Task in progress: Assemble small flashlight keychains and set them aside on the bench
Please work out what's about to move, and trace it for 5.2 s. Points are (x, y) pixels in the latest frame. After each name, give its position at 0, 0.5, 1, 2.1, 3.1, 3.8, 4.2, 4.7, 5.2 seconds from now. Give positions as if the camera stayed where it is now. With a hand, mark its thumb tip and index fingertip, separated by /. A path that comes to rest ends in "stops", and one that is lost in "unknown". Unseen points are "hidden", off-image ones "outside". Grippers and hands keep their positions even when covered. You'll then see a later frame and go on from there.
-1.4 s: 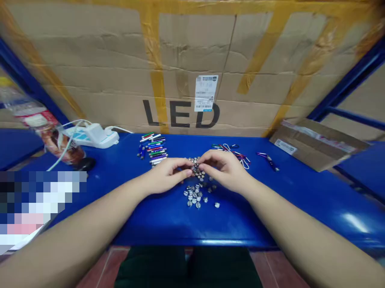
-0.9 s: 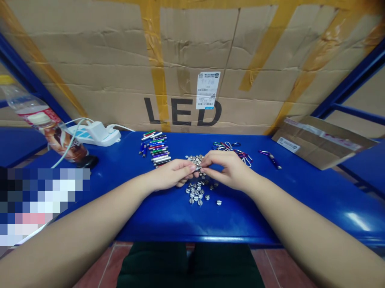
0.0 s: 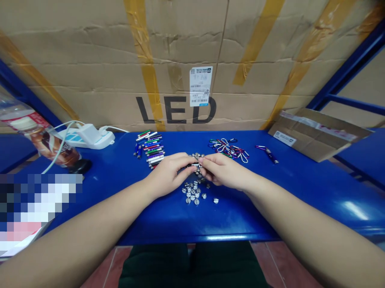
black mini flashlight body: (193, 166) (194, 164) (193, 164) (177, 158) (184, 161) (183, 156) (182, 157) (192, 157) (294, 143)
black carabiner clip: hidden hidden hidden (235, 145) (193, 147) (191, 147) (188, 149) (204, 149) (292, 131)
small flashlight end cap: (199, 166) (198, 164) (196, 162) (182, 150) (189, 158) (188, 153) (187, 154) (198, 154) (291, 136)
left hand: (196, 167)/(201, 166) (196, 166)/(201, 164) (194, 165)/(198, 167) (179, 151)/(184, 146) (194, 159)/(191, 161) (190, 153)/(187, 158) (189, 153)/(185, 161) (191, 161)/(192, 159) (188, 166)/(189, 166)
right hand: (198, 158)/(202, 174) (196, 157)/(204, 170) (195, 160)/(205, 173) (238, 144)/(235, 144) (197, 149)/(199, 145) (192, 155)/(198, 151) (187, 159)/(197, 155) (211, 147)/(209, 145) (288, 128)/(283, 124)

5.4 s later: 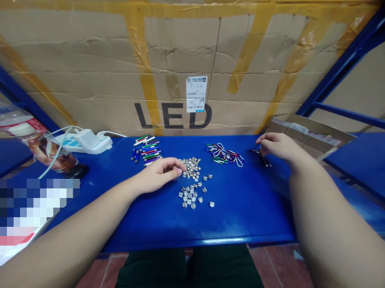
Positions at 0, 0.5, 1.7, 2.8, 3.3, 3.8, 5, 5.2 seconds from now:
red mini flashlight body: hidden hidden hidden (166, 152) (179, 163) (178, 167) stops
left hand: (184, 173)/(186, 173) (185, 174)/(186, 175) (163, 152)/(164, 153) (169, 155)/(169, 155) (182, 167)/(187, 160) (183, 170)/(188, 165) stops
right hand: (262, 145)/(257, 144) (255, 145)/(247, 141) (256, 153)/(261, 150) (221, 166)/(221, 165) (204, 168)/(200, 169) (204, 171)/(203, 171) (191, 171)/(189, 173) (199, 164)/(198, 165)

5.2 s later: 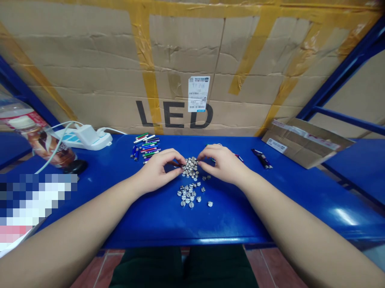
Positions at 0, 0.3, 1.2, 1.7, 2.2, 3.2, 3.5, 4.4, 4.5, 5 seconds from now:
red mini flashlight body: (179, 165) (179, 165) (189, 165) (193, 161) (207, 151) (200, 158) (187, 167) (181, 163) stops
left hand: (183, 168)/(186, 166) (183, 168)/(186, 165) (188, 163)/(194, 164) (188, 169)/(202, 163) (179, 164)/(191, 160) (185, 169)/(197, 156) (187, 169)/(186, 169) (185, 166)/(188, 161) stops
right hand: (198, 163)/(197, 164) (198, 164)/(196, 165) (193, 170)/(186, 166) (187, 172)/(187, 171) (202, 158)/(204, 158) (201, 163)/(197, 165) (200, 160)/(196, 157) (197, 162)/(199, 164) (196, 163)/(197, 165) (196, 162)/(196, 165)

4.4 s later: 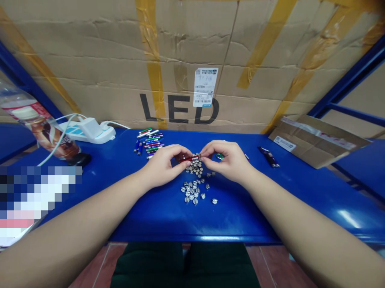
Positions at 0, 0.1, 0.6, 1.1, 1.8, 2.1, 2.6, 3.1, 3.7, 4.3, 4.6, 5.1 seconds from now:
left hand: (190, 162)/(192, 157) (190, 162)/(193, 158) (191, 161)/(194, 156) (190, 161)/(195, 158) (187, 157)/(196, 157) (193, 164)/(205, 163) (189, 158)/(195, 156) (188, 158)/(196, 154) (189, 159)/(196, 155) (191, 160)/(197, 156) (191, 160)/(197, 155) (190, 161)/(197, 159)
right hand: (203, 158)/(204, 160) (201, 159)/(203, 161) (201, 158)/(201, 161) (201, 161)/(200, 163) (198, 163)/(191, 156) (196, 168)/(194, 166) (197, 163)/(193, 159) (199, 159)/(199, 153) (200, 157)/(200, 153) (200, 159)/(202, 157) (199, 160)/(200, 158) (197, 163)/(200, 160)

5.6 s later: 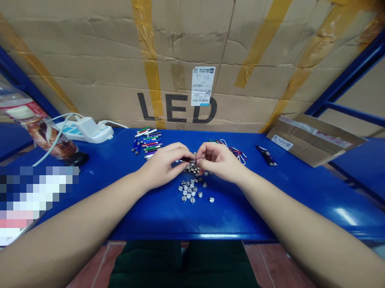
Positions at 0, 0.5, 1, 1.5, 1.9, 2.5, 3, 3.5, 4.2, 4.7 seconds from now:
silver button battery: hidden hidden hidden hidden hidden hidden hidden (198, 166) (193, 159) (193, 159)
left hand: (188, 161)/(195, 160) (186, 159)/(193, 158) (184, 158)/(189, 157) (182, 159)/(188, 158) (182, 158)/(186, 156) (184, 159)/(188, 157) (184, 159)/(187, 158) (183, 160)/(187, 158) (187, 164)/(192, 161) (186, 163)/(190, 161)
right hand: (196, 165)/(198, 160) (194, 163)/(198, 161) (200, 162)/(193, 162) (203, 161)/(194, 160) (205, 165)/(203, 167) (198, 167)/(197, 167) (199, 165)/(196, 167) (200, 167)/(198, 170) (193, 160)/(194, 160) (194, 158)/(196, 158)

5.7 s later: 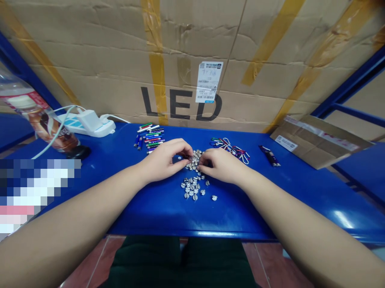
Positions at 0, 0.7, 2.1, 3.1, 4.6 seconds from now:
silver button battery: hidden (198, 165) (204, 152) (200, 157) hidden
right hand: (200, 166)/(201, 169) (202, 167)/(201, 169) (204, 154)/(205, 152) (200, 160)/(200, 157) (207, 172)/(201, 176)

